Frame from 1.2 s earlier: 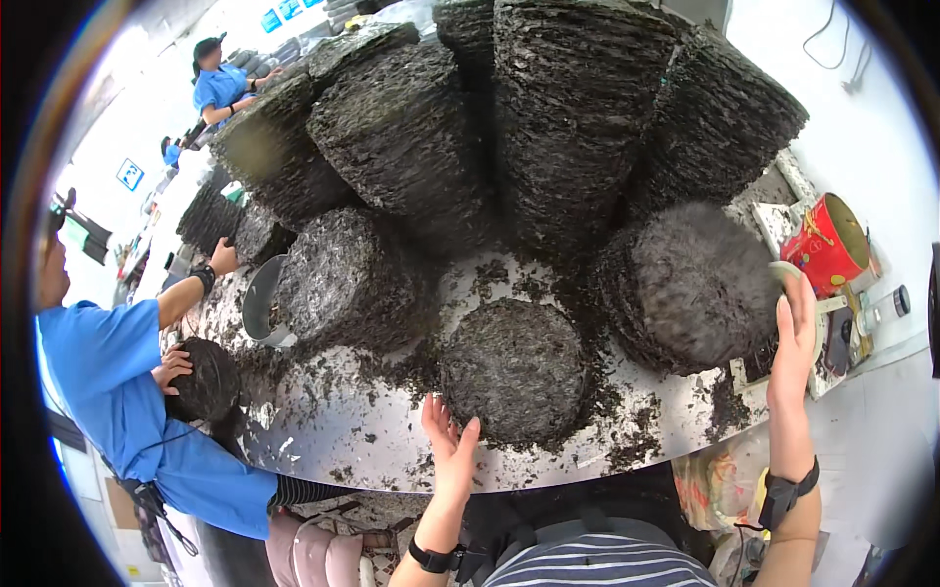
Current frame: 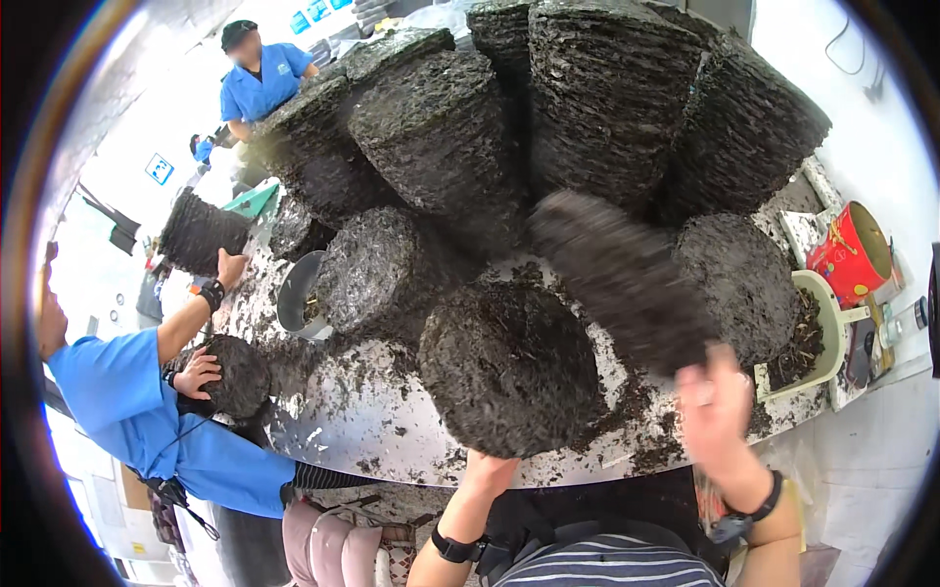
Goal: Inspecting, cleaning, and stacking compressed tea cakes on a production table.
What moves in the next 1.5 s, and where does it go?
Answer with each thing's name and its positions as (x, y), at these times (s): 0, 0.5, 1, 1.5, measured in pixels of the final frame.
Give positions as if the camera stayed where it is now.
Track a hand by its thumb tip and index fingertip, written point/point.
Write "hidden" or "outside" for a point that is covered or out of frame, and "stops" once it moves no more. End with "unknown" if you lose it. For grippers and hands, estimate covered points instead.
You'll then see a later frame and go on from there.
dark round tea cake: (624, 286) (546, 380) (566, 389) (566, 391)
left hand: (514, 450)/(506, 406) (551, 459)/(551, 413) (547, 473)/(551, 424) (580, 495)/(573, 439)
right hand: (682, 381)/(686, 337) (606, 493)/(613, 416) (626, 404)/(627, 389) (624, 402)/(625, 393)

